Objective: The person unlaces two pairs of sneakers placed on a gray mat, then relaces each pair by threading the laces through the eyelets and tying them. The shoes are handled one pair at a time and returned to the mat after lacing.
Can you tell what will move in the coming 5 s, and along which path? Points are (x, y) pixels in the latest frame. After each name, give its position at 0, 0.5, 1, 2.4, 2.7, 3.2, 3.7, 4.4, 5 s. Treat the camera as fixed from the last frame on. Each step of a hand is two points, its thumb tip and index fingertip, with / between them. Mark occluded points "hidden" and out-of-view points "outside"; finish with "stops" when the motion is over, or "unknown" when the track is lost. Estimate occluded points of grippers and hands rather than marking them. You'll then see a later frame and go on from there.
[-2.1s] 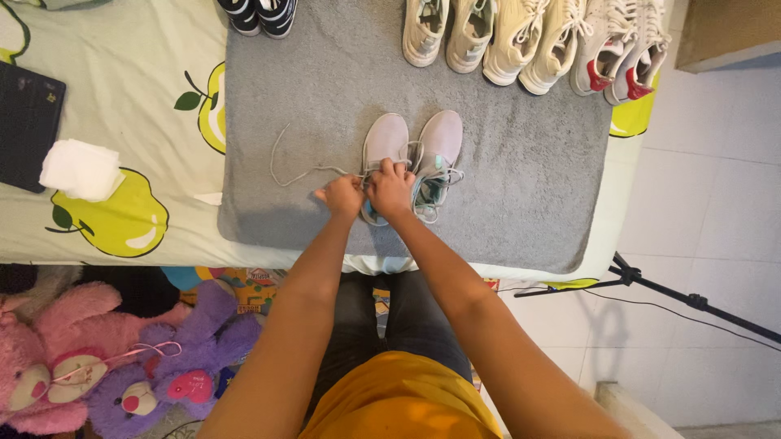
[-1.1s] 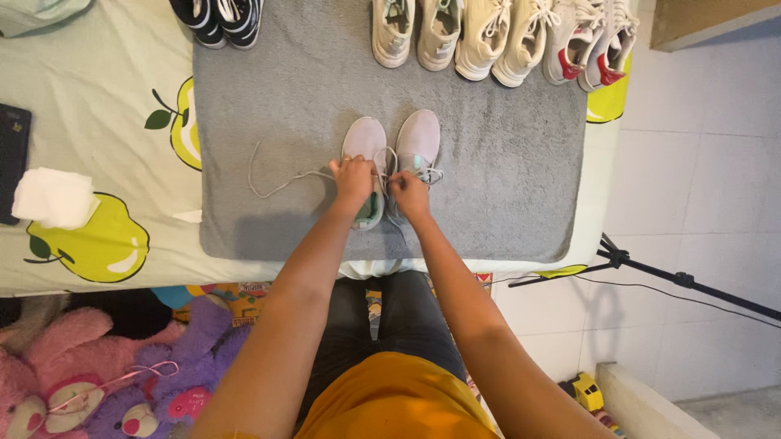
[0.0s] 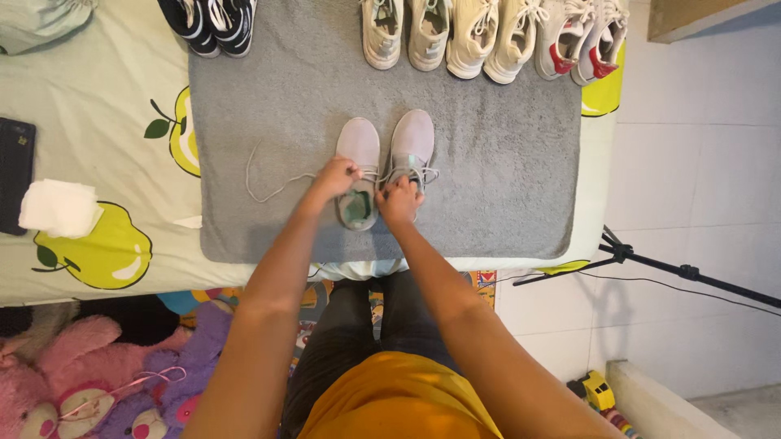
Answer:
gray shoelace: (320, 178) (334, 180) (319, 174) (308, 176) (306, 175) (298, 176) (297, 174) (329, 178) (334, 171)
left hand: (364, 173)/(357, 171) (338, 158)/(341, 159) (360, 177)/(362, 174) (373, 173)/(372, 174) (374, 175)/(373, 174) (336, 167)/(329, 160) (337, 184)/(320, 172) stops
right hand: (376, 192)/(384, 191) (383, 192)/(387, 191) (379, 192)/(383, 189) (387, 190)/(391, 190) (387, 190)/(390, 190) (385, 190)/(390, 191) (343, 184)/(343, 177) (374, 158)/(377, 154) (407, 146)/(410, 147)

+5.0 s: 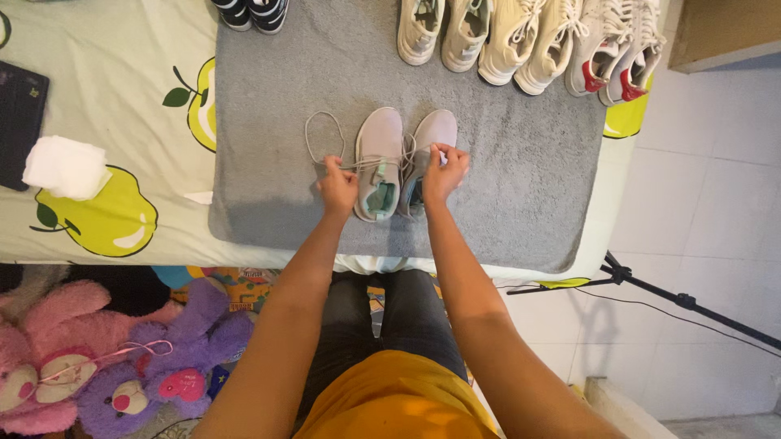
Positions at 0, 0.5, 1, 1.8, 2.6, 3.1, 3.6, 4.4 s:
gray shoelace: (356, 165) (356, 163) (357, 156) (344, 153) (360, 150) (338, 128) (330, 138) (331, 146)
left hand: (353, 178)/(339, 162) (360, 177)/(349, 162) (354, 165)/(351, 159) (315, 148)/(315, 145) (341, 139)/(342, 136) (357, 149)/(359, 134) (374, 163)/(375, 160) (374, 188)/(372, 184)
right hand: (432, 149)/(436, 150) (372, 175)/(374, 169) (404, 211)/(411, 207) (398, 182)/(402, 184) (400, 183)/(402, 187) (398, 181)/(399, 183) (399, 184)/(402, 185) (392, 182)/(395, 176)

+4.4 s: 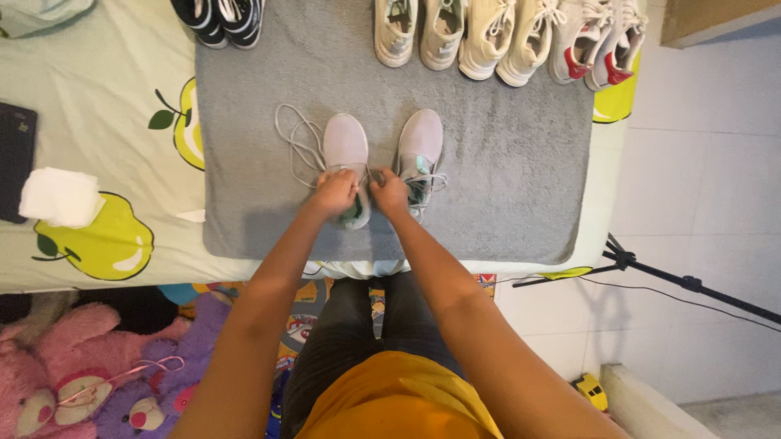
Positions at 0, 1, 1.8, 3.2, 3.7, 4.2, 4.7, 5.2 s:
gray shoelace: (307, 151) (305, 147) (299, 122) (317, 134) (388, 142) (376, 144) (383, 147) (387, 147)
left hand: (356, 189)/(353, 185) (362, 177)/(356, 172) (333, 143)/(325, 128) (330, 187)/(327, 187) (329, 192)/(325, 192) (333, 185)/(330, 179) (339, 185)/(336, 179) (324, 186)/(320, 180)
right hand: (373, 181)/(376, 175) (370, 179)/(373, 172) (372, 166)/(378, 164) (341, 156)/(340, 160) (485, 82)/(478, 93) (338, 173)/(338, 165) (346, 175)/(349, 168) (400, 148)/(407, 148)

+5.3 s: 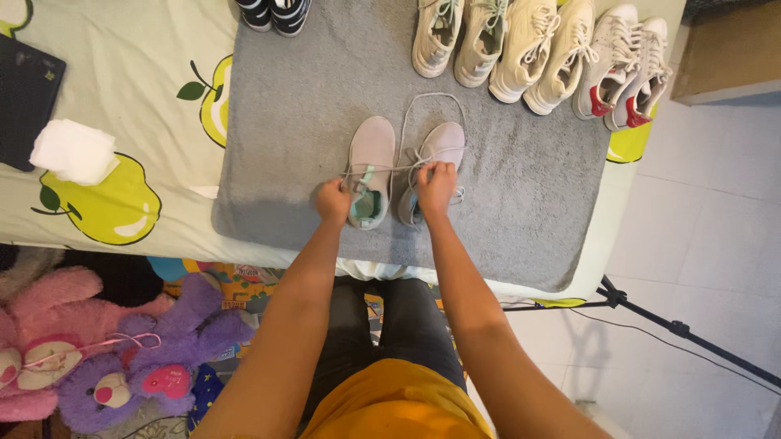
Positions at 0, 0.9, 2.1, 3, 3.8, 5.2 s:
lilac sneaker with mint lining: (371, 172) (366, 169) (371, 195) stops
gray shoelace: (415, 161) (406, 146) (393, 194) (394, 190) (393, 211) (397, 207)
left hand: (344, 187)/(341, 180) (351, 190)/(342, 175) (369, 144)/(374, 153) (378, 163)/(387, 177) (404, 128)/(414, 126) (412, 163)/(415, 162)
right hand: (425, 166)/(430, 167) (384, 171)/(384, 163) (517, 183)/(507, 177) (407, 185)/(397, 195) (449, 173)/(449, 159) (426, 175)/(422, 167)

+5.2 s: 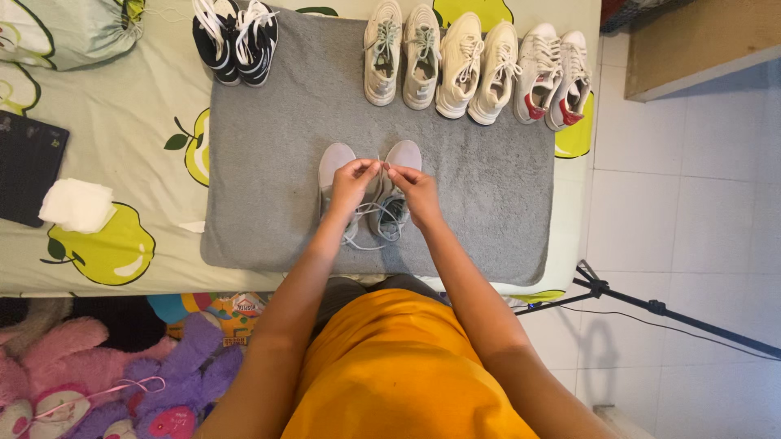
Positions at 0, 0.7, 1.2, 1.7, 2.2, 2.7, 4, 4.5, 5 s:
gray shoelace: (370, 207) (371, 208) (387, 189) (408, 172) (390, 160) (403, 165) (358, 214) (346, 216) (351, 202)
left hand: (376, 165)/(380, 165) (384, 167)/(382, 162) (384, 173)/(389, 190) (371, 166)/(378, 176) (387, 161)/(389, 168) (421, 190)/(420, 173) (323, 180)/(332, 186) (335, 223)/(343, 236) (348, 219)/(348, 223)
right hand: (391, 175)/(388, 170) (394, 171)/(391, 168) (456, 138)/(450, 137) (490, 164)/(492, 162) (392, 163)/(401, 167) (416, 135)/(410, 156) (393, 201)/(389, 206) (348, 179)/(347, 189) (390, 168)/(384, 170)

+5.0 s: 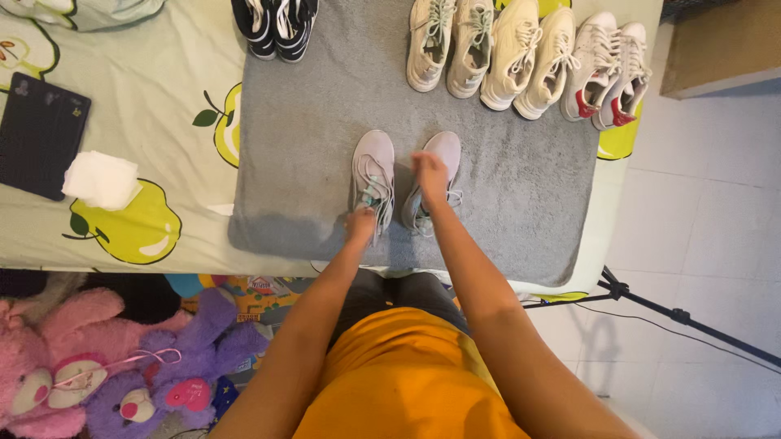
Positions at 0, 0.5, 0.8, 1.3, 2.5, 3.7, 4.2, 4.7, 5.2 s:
lilac sneaker with mint lining: (372, 185) (370, 186) (371, 183) (349, 125) (341, 22) (309, 36) stops
lilac sneaker with mint lining: (433, 182) (432, 184) (423, 181) (396, 119) (385, 26) (354, 44) stops
white sneaker with green laces: (430, 39) (430, 39) (430, 39) (430, 39) (430, 39) (420, 22) (413, 21) (399, 69) (384, 147)
white sneaker with green laces: (470, 46) (470, 46) (470, 46) (470, 46) (470, 46) (463, 27) (455, 29) (443, 73) (424, 152)
left hand: (371, 206)/(370, 209) (360, 216)/(346, 194) (356, 208)/(349, 189) (333, 161)/(325, 144) (317, 31)/(312, 14) (423, 48)/(399, 55) (415, 60)/(391, 48) (408, 114)/(380, 101) (390, 189)/(363, 174)
right hand: (422, 156)/(414, 158) (426, 212)/(431, 207) (426, 212)/(431, 207) (405, 158)/(415, 143) (387, 48)/(394, 50) (473, 52)/(473, 66) (450, 62)/(446, 63) (434, 114)/(442, 99) (415, 191)/(421, 182)

